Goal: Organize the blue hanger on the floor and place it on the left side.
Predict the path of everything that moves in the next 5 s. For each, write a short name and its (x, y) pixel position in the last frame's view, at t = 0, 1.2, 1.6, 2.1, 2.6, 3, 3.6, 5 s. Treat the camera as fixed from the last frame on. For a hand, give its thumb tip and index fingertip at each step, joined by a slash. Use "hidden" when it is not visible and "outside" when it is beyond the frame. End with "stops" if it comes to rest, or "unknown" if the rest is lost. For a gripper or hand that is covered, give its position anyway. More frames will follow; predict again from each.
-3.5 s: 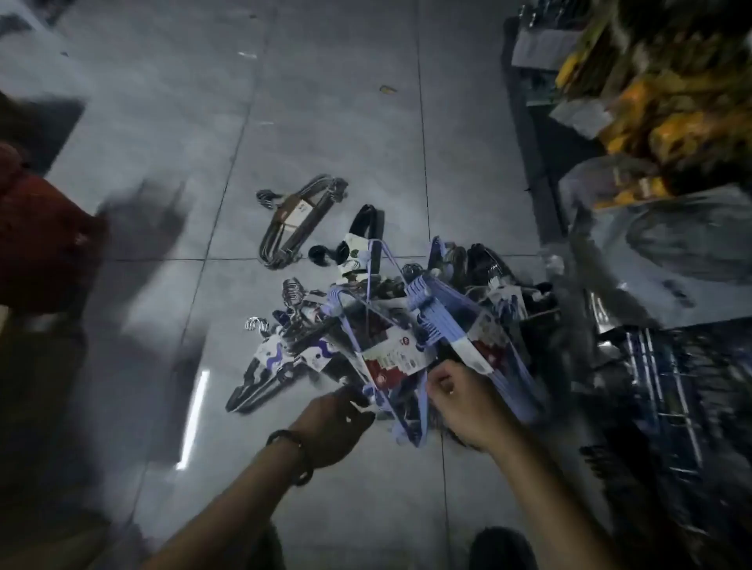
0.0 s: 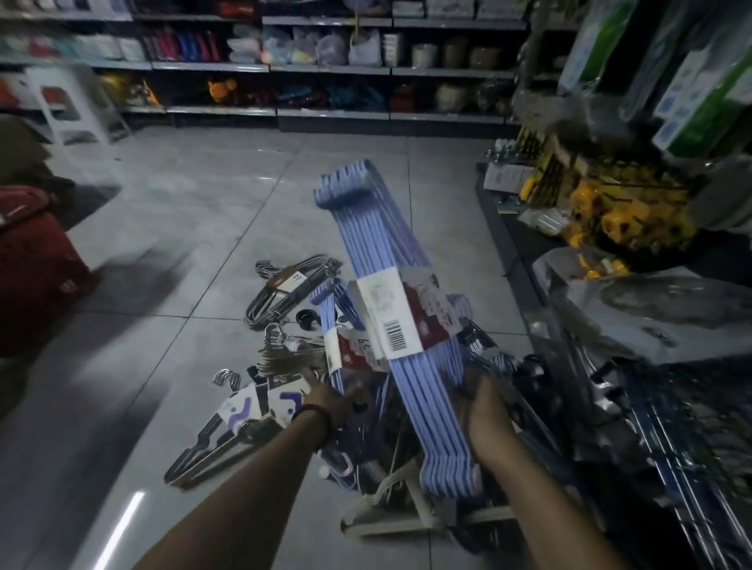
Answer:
blue hanger bundle: (405, 317) outside outside (69, 535) (99, 555) stops
blue hanger bundle: (350, 350) (329, 393) (329, 393) (329, 393) (329, 393) (329, 393) (353, 385) (113, 442)
left hand: (353, 382)/(315, 379) outside outside/(16, 527) outside (133, 531)/(142, 531) (265, 457)/(265, 472) (341, 396)/(329, 415) (49, 422)/(72, 409)
right hand: (443, 369)/(433, 379) outside (52, 569)/(77, 547) outside/(131, 569) (113, 530)/(138, 516) (283, 398)/(287, 416) (399, 396)/(408, 413) (93, 496)/(98, 459)

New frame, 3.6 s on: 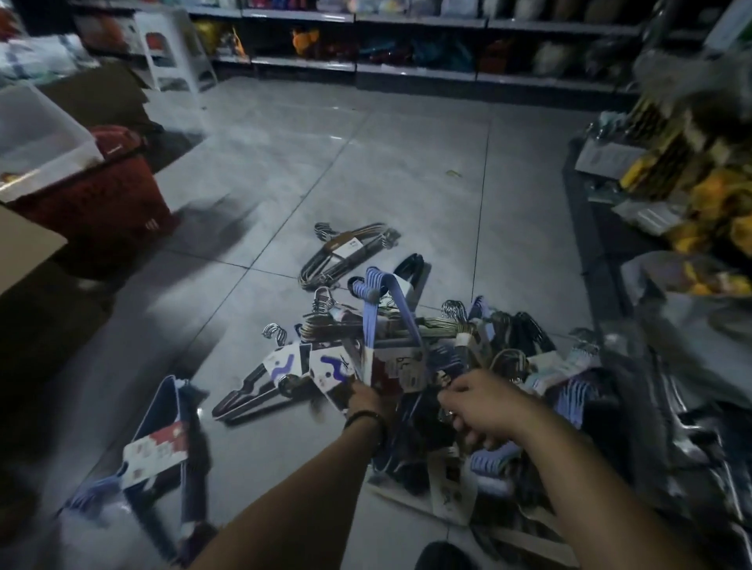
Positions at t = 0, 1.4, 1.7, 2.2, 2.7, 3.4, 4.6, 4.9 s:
blue hanger bundle: (394, 367) (184, 381) (98, 370) (60, 438) (138, 445) (129, 452) hidden hidden
left hand: (380, 376)/(365, 392) (99, 366)/(125, 352) (33, 427)/(33, 405) (3, 477)/(32, 470) (118, 497)/(107, 472) (141, 501)/(99, 498) unknown
right hand: (442, 393)/(449, 413) (132, 442)/(138, 410) (32, 478)/(43, 440) (47, 543)/(100, 499) (139, 503)/(156, 494) (176, 476)/(189, 471) (608, 456)/(585, 444) (607, 439)/(596, 447)

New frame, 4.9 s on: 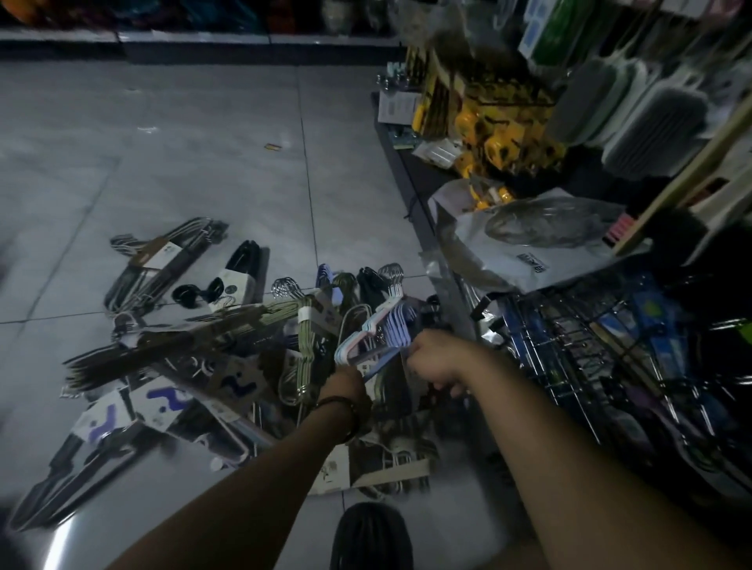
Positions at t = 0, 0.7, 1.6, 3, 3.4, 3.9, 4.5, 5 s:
blue hanger bundle with price mark: (394, 353) (365, 365) (348, 301) outside outside outside outside outside
left hand: (358, 390)/(349, 377) (293, 423)/(292, 423) (256, 354)/(273, 368) outside outside outside outside outside
right hand: (416, 358)/(412, 368) (348, 365)/(363, 390) (374, 312)/(359, 309) outside outside outside outside outside

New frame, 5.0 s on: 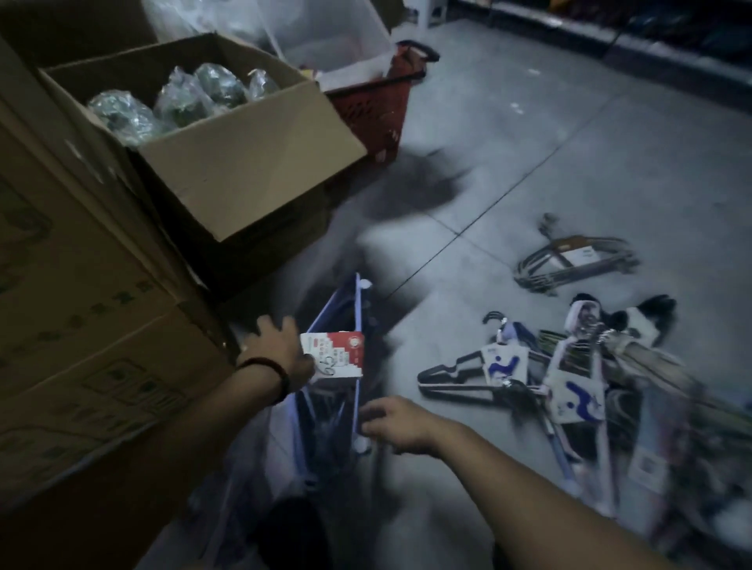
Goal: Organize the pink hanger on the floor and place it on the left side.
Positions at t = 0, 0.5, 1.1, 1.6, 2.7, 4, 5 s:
pink hanger bundle: (505, 365) (505, 365) (507, 368) (474, 353) (428, 392) (439, 397) hidden
pink hanger bundle: (576, 398) (576, 398) (576, 398) (588, 364) (535, 382) (553, 381) (427, 388)
left hand: (313, 356)/(291, 329) (485, 384)/(467, 363) (462, 384)/(455, 375) (442, 412)/(424, 383) (428, 445)/(426, 434) (551, 424)/(532, 406) (423, 429)/(423, 406)
right hand: (369, 432)/(359, 429) (554, 397)/(560, 397) (528, 416)/(542, 377) (560, 389)/(581, 373) (452, 437)/(440, 426) (553, 426)/(560, 408) (449, 438)/(434, 416)

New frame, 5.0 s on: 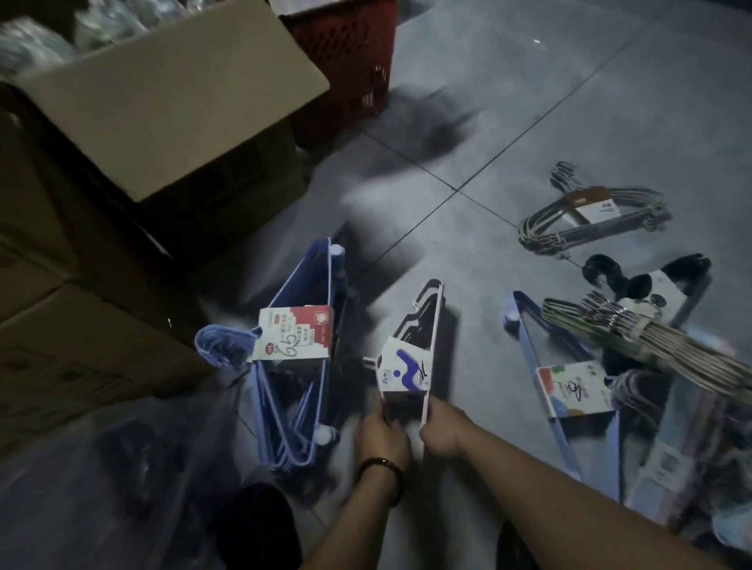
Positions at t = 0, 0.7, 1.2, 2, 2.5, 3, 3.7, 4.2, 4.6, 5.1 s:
beige hanger bundle: (676, 347) (676, 347) (676, 347) (736, 278) (660, 262) (595, 464) (506, 502) (504, 530) stops
pink and blue hanger bundle: (672, 452) (672, 452) (672, 452) (672, 452) (672, 452) (672, 452) (672, 452) (672, 452) (672, 452) (707, 450)
left hand: (396, 416)/(398, 389) (439, 415)/(426, 403) (689, 494)/(637, 440) outside outside/(621, 333) outside (481, 555)/(473, 561) outside outside (744, 443)/(689, 421)
right hand: (425, 428)/(411, 400) (464, 423)/(458, 408) outside outside outside/(747, 421) outside outside outside outside outside

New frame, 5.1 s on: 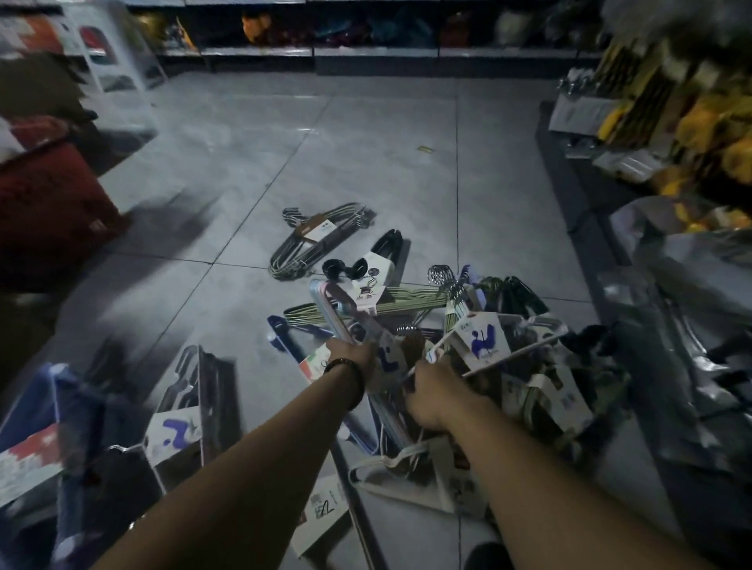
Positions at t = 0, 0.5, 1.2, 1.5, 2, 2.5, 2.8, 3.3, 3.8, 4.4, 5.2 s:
pink and blue hanger bundle: (374, 353) (339, 300) (165, 334) (161, 402) (148, 430) (159, 426) (164, 429) stops
pink and blue hanger bundle: (482, 341) (482, 341) (482, 341) (482, 341) (482, 341) (482, 341) (482, 341) (482, 341) (482, 341) (487, 335) (497, 325)
left hand: (370, 336)/(350, 341) (320, 283)/(309, 293) outside/(69, 394) (26, 536)/(51, 509) (112, 507)/(115, 466) (143, 481)/(145, 459) (153, 486)/(153, 476) (266, 451)/(265, 437) (440, 365)/(424, 342) (447, 370)/(436, 351) (401, 301)/(396, 327)
right hand: (408, 399)/(414, 383) (410, 421)/(407, 406) (200, 350)/(185, 352) (186, 375)/(206, 361) (151, 422)/(152, 422) (152, 441)/(136, 448) (144, 455)/(140, 458) (299, 421)/(303, 415) (544, 407)/(539, 395) (500, 340)/(504, 351) (522, 323)/(518, 333)

